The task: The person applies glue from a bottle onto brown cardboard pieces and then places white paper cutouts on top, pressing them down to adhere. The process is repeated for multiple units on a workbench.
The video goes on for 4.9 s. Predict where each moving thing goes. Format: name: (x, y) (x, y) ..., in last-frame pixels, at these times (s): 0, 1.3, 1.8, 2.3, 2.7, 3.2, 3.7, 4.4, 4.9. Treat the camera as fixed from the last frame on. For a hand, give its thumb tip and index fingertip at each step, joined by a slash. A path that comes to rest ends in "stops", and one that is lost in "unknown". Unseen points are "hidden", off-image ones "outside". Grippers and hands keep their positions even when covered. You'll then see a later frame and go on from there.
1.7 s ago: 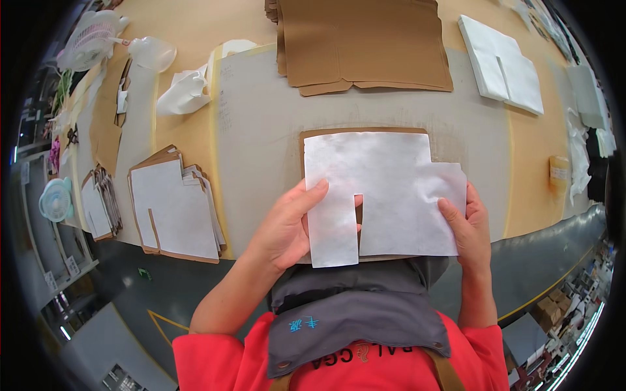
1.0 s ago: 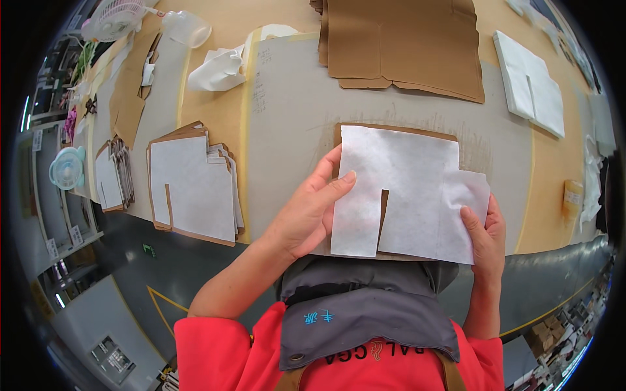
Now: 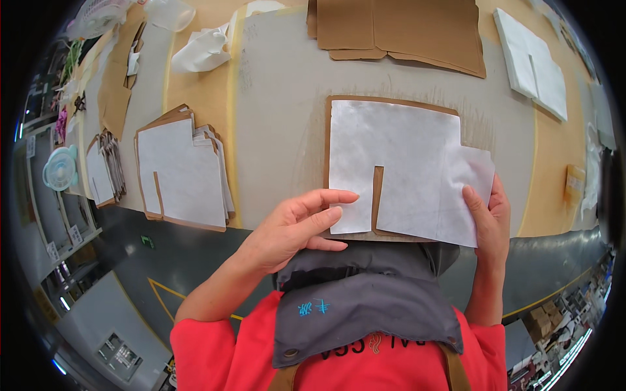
white paper cutout with slit: (405, 170) (403, 170) (403, 165) (397, 158) (403, 162) stops
left hand: (337, 209)/(353, 198) (352, 227)/(380, 215) (396, 238)/(420, 223) (433, 202)/(457, 185) (438, 210)/(462, 197) (406, 211)/(440, 205) (327, 218)/(358, 209) (316, 229)/(349, 221) (370, 148)/(381, 111)
right hand: (467, 185)/(468, 161) (464, 188)/(474, 164) (464, 189)/(478, 163) (465, 202)/(486, 174) (483, 206)/(501, 185) (470, 221)/(487, 200) (399, 244)/(396, 225) (406, 245)/(403, 226) (376, 182)/(399, 123)

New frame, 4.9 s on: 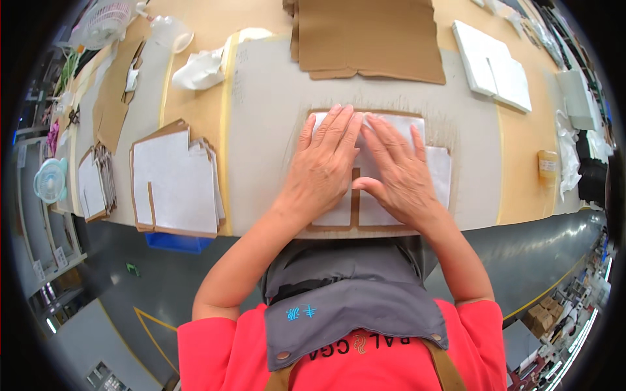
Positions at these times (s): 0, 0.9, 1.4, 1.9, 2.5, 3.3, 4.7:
white paper cutout with slit: (374, 171) (374, 171) (374, 171) (374, 171) (384, 165) (190, 182) (172, 180)
brown notched cardboard piece: (374, 172) (374, 172) (374, 172) (374, 172) (384, 167) (189, 186) (172, 181)
brown notched cardboard piece: (368, 33) (368, 33) (368, 33) (368, 33) (368, 33) (368, 33) (361, 16)
left hand: (348, 156)/(356, 122) (343, 235)/(328, 183) (321, 261)/(300, 211) (381, 195)/(377, 143) (395, 261)/(421, 232) (142, 217)/(137, 195) (284, 47)/(291, 52)
right hand: (356, 185)/(372, 132) (408, 131)/(413, 111) (403, 123)/(415, 106) (399, 123)/(411, 107) (416, 138)/(438, 135) (221, 138)/(234, 135) (354, 39)/(352, 41)

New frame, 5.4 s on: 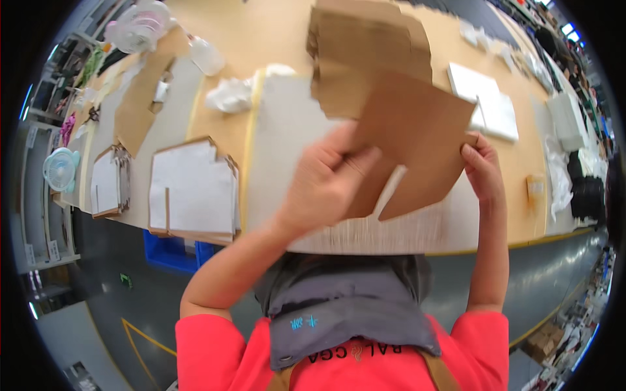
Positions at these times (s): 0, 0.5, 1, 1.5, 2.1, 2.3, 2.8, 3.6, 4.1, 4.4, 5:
brown notched cardboard piece: (406, 145) (380, 194) stops
glue squeeze bottle: (535, 189) (535, 189) (537, 186) (537, 189) (459, 176) (415, 167) (387, 173) (433, 189) (468, 189) (474, 192) (484, 217)
left hand: (374, 152)/(383, 121) (332, 185)/(333, 164) (385, 219)/(401, 183) (378, 213)/(387, 170) (323, 225)/(324, 206) (326, 227)/(325, 207) (327, 229)/(327, 209) (323, 229)/(326, 207) (320, 229)/(322, 205) (320, 227)/(321, 203) (317, 225)/(319, 202)
right hand: (466, 145)/(458, 136) (432, 182)/(435, 182) (532, 179)/(546, 175) (551, 195)/(539, 175) (479, 201)/(473, 157) (410, 202)/(453, 146) (364, 217)/(410, 154) (406, 223)/(459, 177) (455, 209)/(497, 180) (467, 208)/(501, 183) (473, 232)/(511, 209)

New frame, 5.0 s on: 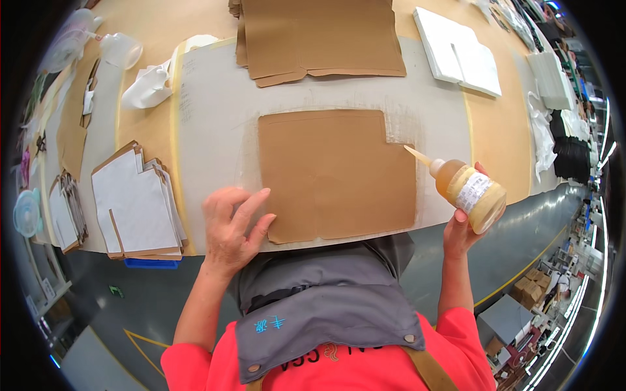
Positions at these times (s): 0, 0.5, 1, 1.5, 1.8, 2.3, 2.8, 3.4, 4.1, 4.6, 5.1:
glue squeeze bottle: (468, 194) (476, 206) (472, 240) (469, 248) (454, 246) (423, 244) (455, 207) (401, 211) (418, 214) (412, 251) (457, 179)
right hand: (456, 214)/(498, 181) (472, 228)/(501, 196) (468, 264)/(495, 227) (477, 266)/(482, 235) (467, 263)/(461, 232) (437, 266)/(437, 221) (469, 241)/(466, 178) (373, 252)/(433, 176) (412, 247)/(440, 181) (401, 290)/(437, 216) (482, 199)/(459, 157)

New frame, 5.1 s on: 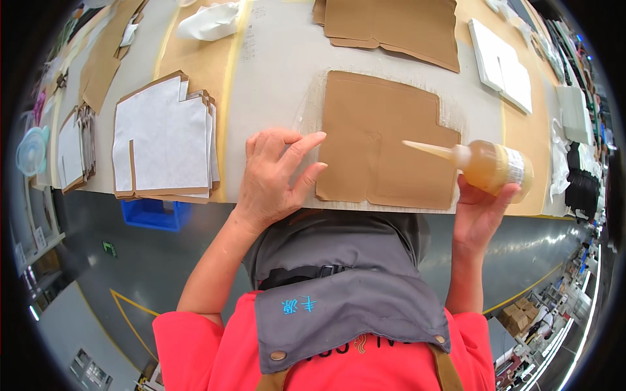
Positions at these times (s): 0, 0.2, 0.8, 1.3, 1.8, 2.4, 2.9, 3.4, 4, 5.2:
glue squeeze bottle: (495, 169) (468, 156) (457, 168) (451, 198) (418, 188) (433, 79) (430, 95) (424, 142) (427, 192) (537, 168)
left hand: (319, 165)/(321, 136) (320, 167)/(321, 137) (319, 166)/(320, 137) (319, 165)/(320, 138) (314, 161)/(316, 133) (309, 159)/(308, 131) (308, 159)/(308, 131) (311, 155)/(309, 130) (309, 152)/(309, 128) (334, 119)/(348, 92)
right hand: (517, 188)/(497, 151) (479, 178)/(478, 138) (466, 189)/(470, 147) (458, 221)/(465, 168) (435, 211)/(432, 160) (450, 86)/(435, 69) (450, 102)/(432, 84) (445, 159)/(434, 120) (438, 224)/(445, 152) (479, 69)/(490, 73)

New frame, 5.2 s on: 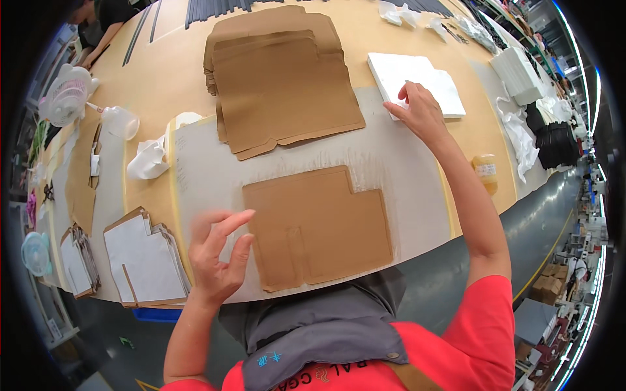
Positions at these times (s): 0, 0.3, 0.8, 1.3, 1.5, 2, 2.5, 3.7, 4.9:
white paper cutout sheets: (416, 82) (414, 82) (414, 81) (415, 79) (418, 84) (512, 64) (387, 135) (428, 140) (413, 134)
left hand: (248, 236)/(248, 214) (313, 184)/(326, 168) (367, 109)/(378, 102) (377, 103)/(397, 92) (374, 107)/(390, 103) (415, 96)/(405, 73) (326, 107)/(358, 97) (388, 134)/(400, 136) (394, 130)/(397, 128)
right hand: (391, 104)/(406, 100) (396, 100)/(403, 104) (402, 96)/(404, 102) (389, 74)/(407, 79) (411, 75)/(418, 75) (518, 51)/(513, 51) (409, 146)/(413, 127) (402, 150)/(404, 147) (441, 133)/(434, 133)

